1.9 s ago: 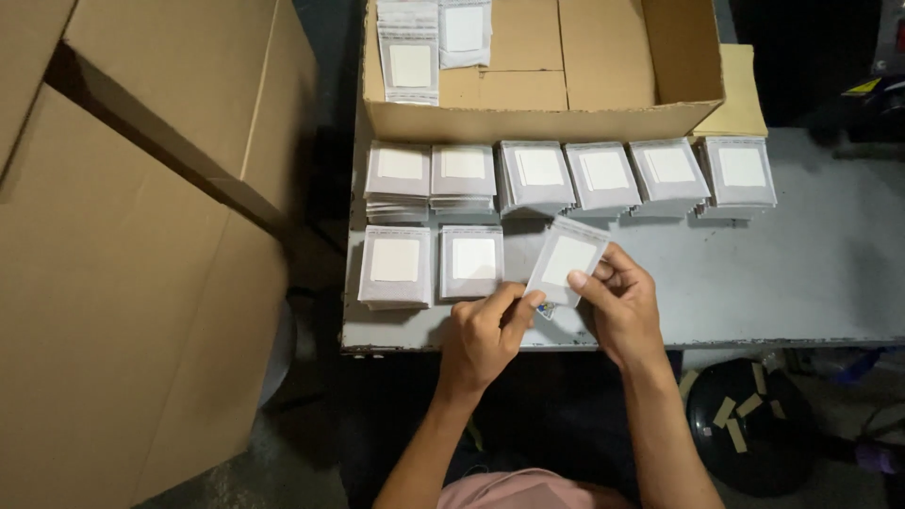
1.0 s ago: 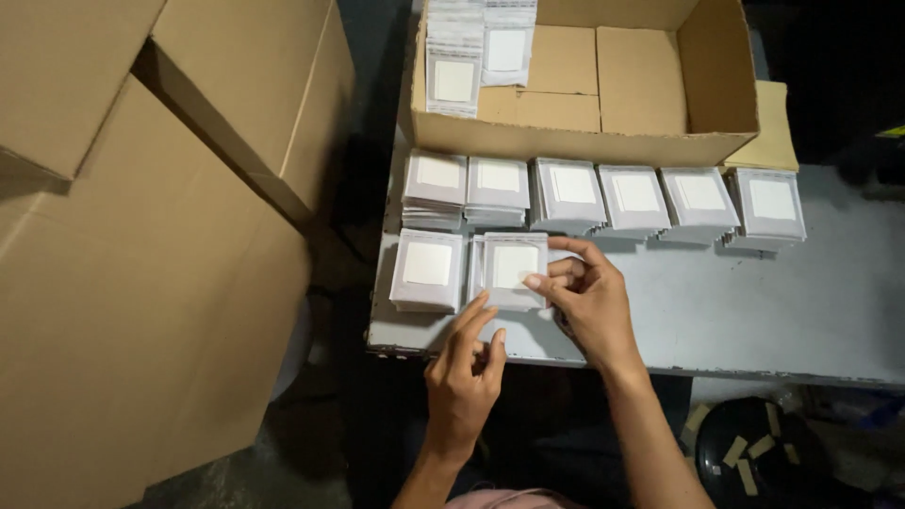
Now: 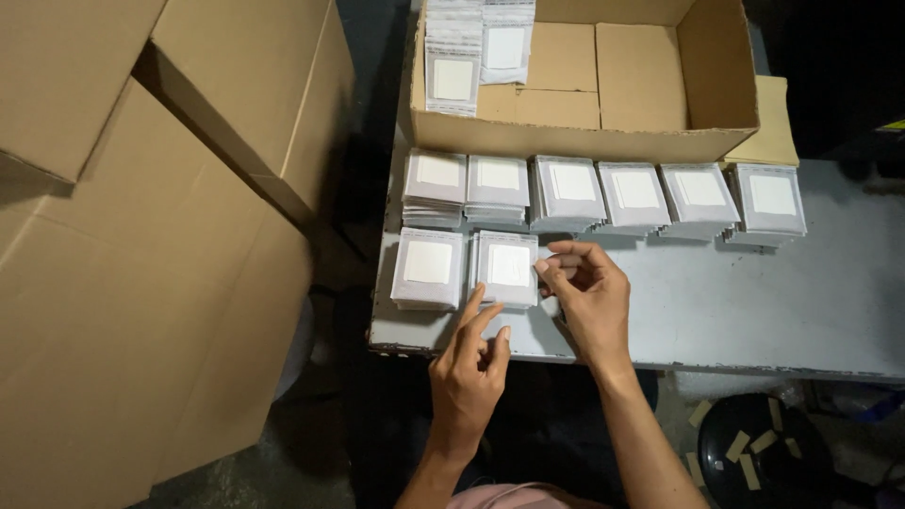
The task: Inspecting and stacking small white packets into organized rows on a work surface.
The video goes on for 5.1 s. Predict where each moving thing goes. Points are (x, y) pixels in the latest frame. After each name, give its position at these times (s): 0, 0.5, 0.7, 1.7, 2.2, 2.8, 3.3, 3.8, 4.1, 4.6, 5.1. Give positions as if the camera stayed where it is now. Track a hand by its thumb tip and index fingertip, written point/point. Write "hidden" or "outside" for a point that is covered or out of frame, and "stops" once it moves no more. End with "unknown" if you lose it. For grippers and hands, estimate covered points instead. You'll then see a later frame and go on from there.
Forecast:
small white packet: (503, 48) (503, 48) (503, 48) (503, 48) (503, 48) (503, 48) (507, 53) (616, 115) (588, 264) (582, 295) (604, 296)
left hand: (503, 330)/(499, 307) (502, 330)/(497, 307) (505, 328)/(503, 307) (563, 292)/(562, 263) (509, 35)/(514, 16) (473, 58)/(464, 67) (472, 39)/(467, 54) (487, 23)/(486, 28) outside/(540, 1) (571, 277)/(564, 272) (593, 300)/(576, 293)
right hand: (540, 263)/(549, 252) (539, 265)/(546, 255) (542, 262)/(545, 254) (562, 261)/(567, 255) (609, 124)/(616, 111) (529, 46)/(540, 26) (519, 26)/(531, 19) (662, 81)/(671, 80) (623, 239)/(627, 238) (605, 269)/(607, 266) (594, 275)/(599, 273)

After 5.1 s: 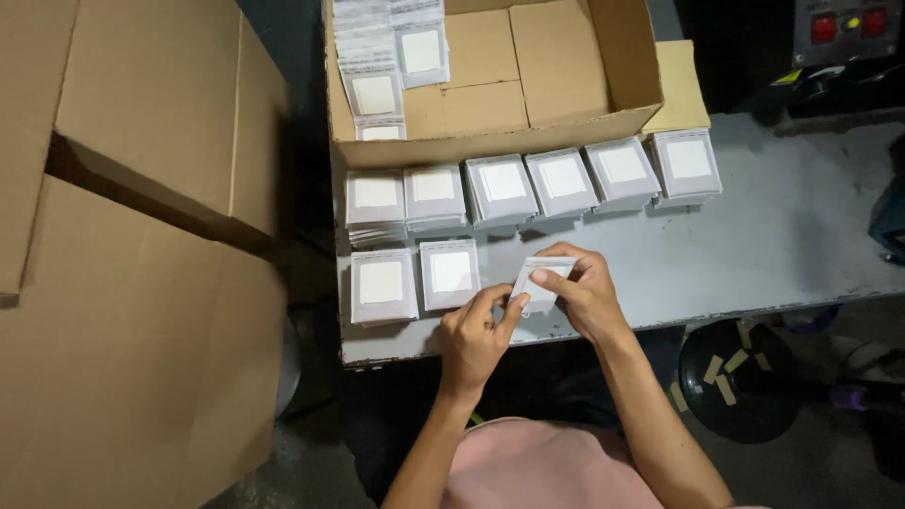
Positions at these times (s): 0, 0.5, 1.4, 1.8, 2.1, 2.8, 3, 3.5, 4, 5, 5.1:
small white packet: (540, 286) (515, 276) (498, 266) (508, 269) (516, 274) (525, 282) (510, 285) (511, 298) (514, 294) (502, 270) (502, 268)
left hand: (524, 297)/(510, 292) (493, 288)/(488, 299) (475, 280)/(478, 293) (480, 274)/(483, 283) (488, 277)/(485, 285) (480, 286)/(500, 271) (486, 282)/(490, 276) (488, 286)/(477, 274) (498, 291)/(472, 278) (497, 287)/(451, 257) (492, 287)/(448, 256)
right hand: (524, 273)/(529, 269) (502, 305)/(509, 289) (512, 289)/(511, 264) (507, 283)/(513, 271) (503, 300)/(515, 283) (516, 285)/(522, 280) (524, 279)/(519, 287) (516, 299)/(517, 282) (535, 284)/(532, 253) (527, 265)/(526, 265) (517, 275)/(518, 256)

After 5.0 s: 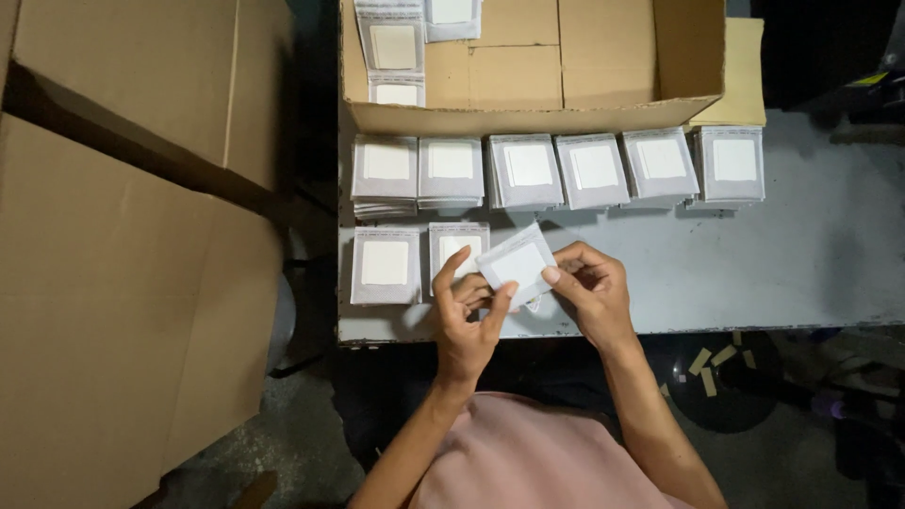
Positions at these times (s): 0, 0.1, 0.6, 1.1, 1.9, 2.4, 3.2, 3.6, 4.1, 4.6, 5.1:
small white packet: (518, 266) (519, 264) (526, 259) (531, 262) (460, 259) stops
small white packet: (451, 10) (451, 10) (451, 10) (451, 10) (451, 10) (451, 10) (451, 10) (451, 10) (446, 0) outside (565, 245)
left hand: (511, 286)/(465, 248) (506, 285)/(462, 247) (516, 291)/(478, 260) (492, 312)/(473, 309) (454, 341)/(446, 324) (448, 351)/(443, 334) (411, 69)/(407, 41) (417, 24)/(414, 22) (403, 6)/(399, 17) outside (548, 287)/(522, 227)
right hand: (545, 264)/(545, 263) (534, 275)/(537, 252) (543, 269)/(548, 249) (543, 273)/(553, 244) (474, 277)/(488, 249) (505, 266)/(508, 258) (579, 162)/(587, 144) (509, 8)/outside outside outside (589, 242)/(588, 250)

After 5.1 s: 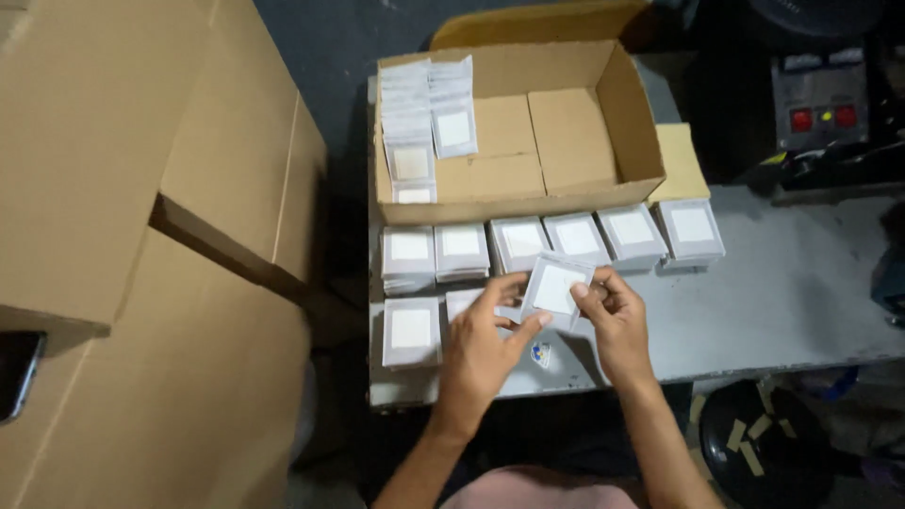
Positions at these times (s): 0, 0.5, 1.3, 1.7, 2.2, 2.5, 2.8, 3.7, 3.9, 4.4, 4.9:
small white packet: (559, 290) (534, 317) (534, 349) (542, 354) (545, 355) (552, 339) (545, 324) (546, 325) (537, 327) (547, 345) (535, 343)
left hand: (547, 319)/(522, 276) (527, 340)/(502, 317) (519, 343)/(491, 314) (519, 334)/(521, 353) (518, 340)/(525, 352) (539, 339)/(529, 357) (542, 344)/(521, 365) (516, 339)/(524, 367) (516, 339)/(518, 354) (513, 342)/(521, 330) (520, 346)/(493, 308)
right hand: (577, 286)/(579, 294) (536, 341)/(542, 331) (537, 339)/(536, 334) (547, 330)/(545, 344) (554, 325)/(554, 337) (569, 314)/(562, 318) (545, 327)/(550, 322) (550, 329)/(552, 321) (553, 324)/(547, 325) (548, 351)/(554, 341) (572, 329)/(546, 331)

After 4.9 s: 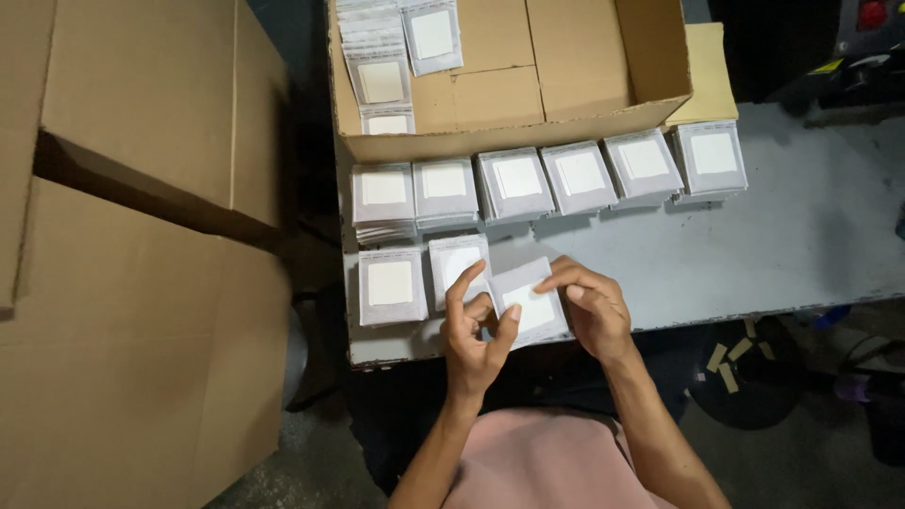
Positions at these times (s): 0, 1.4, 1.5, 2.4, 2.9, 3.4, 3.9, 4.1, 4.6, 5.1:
small white packet: (527, 304) (539, 296) (536, 295) (544, 284) (535, 288) (545, 305) (540, 289) (541, 287) (542, 275) (544, 281)
left hand: (511, 308)/(479, 264) (514, 304)/(497, 269) (511, 302)/(495, 269) (531, 307)/(493, 263) (524, 301)/(511, 312) (539, 312)/(515, 330) (528, 307)/(507, 327) (521, 304)/(508, 325) (514, 302)/(506, 318) (515, 307)/(510, 330)
right hand: (570, 286)/(540, 287) (537, 293)/(539, 267) (539, 293)/(545, 260) (545, 289)/(552, 254) (534, 296)/(551, 286) (556, 274)/(547, 290) (550, 281)/(548, 279) (550, 281)/(550, 277) (548, 273)/(543, 278) (552, 280)/(561, 286)

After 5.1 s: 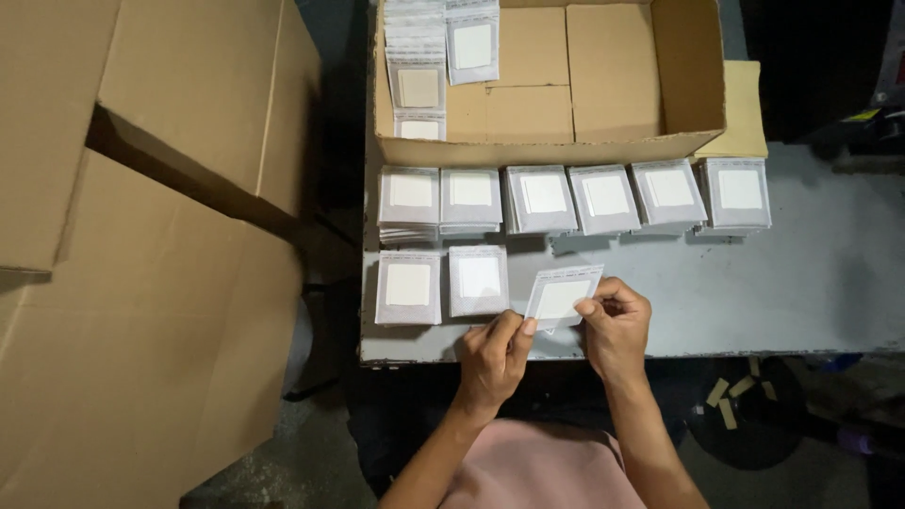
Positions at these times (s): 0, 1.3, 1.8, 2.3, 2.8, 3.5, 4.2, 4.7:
small white packet: (563, 297) (550, 288) (494, 279) (476, 277) stops
left hand: (534, 320)/(525, 342) (501, 326)/(508, 338) (403, 334)/(402, 320) (422, 322)/(413, 300) (427, 319)/(409, 294) (473, 104)/(474, 79) (446, 52)/(453, 27) (441, 44)/(446, 22)
right hand: (572, 297)/(580, 304) (555, 295)/(551, 293) (514, 291)/(515, 268) (491, 294)/(504, 265) (506, 288)/(513, 267) (538, 294)/(532, 280) (515, 58)/(512, 37) (482, 61)/(511, 45)

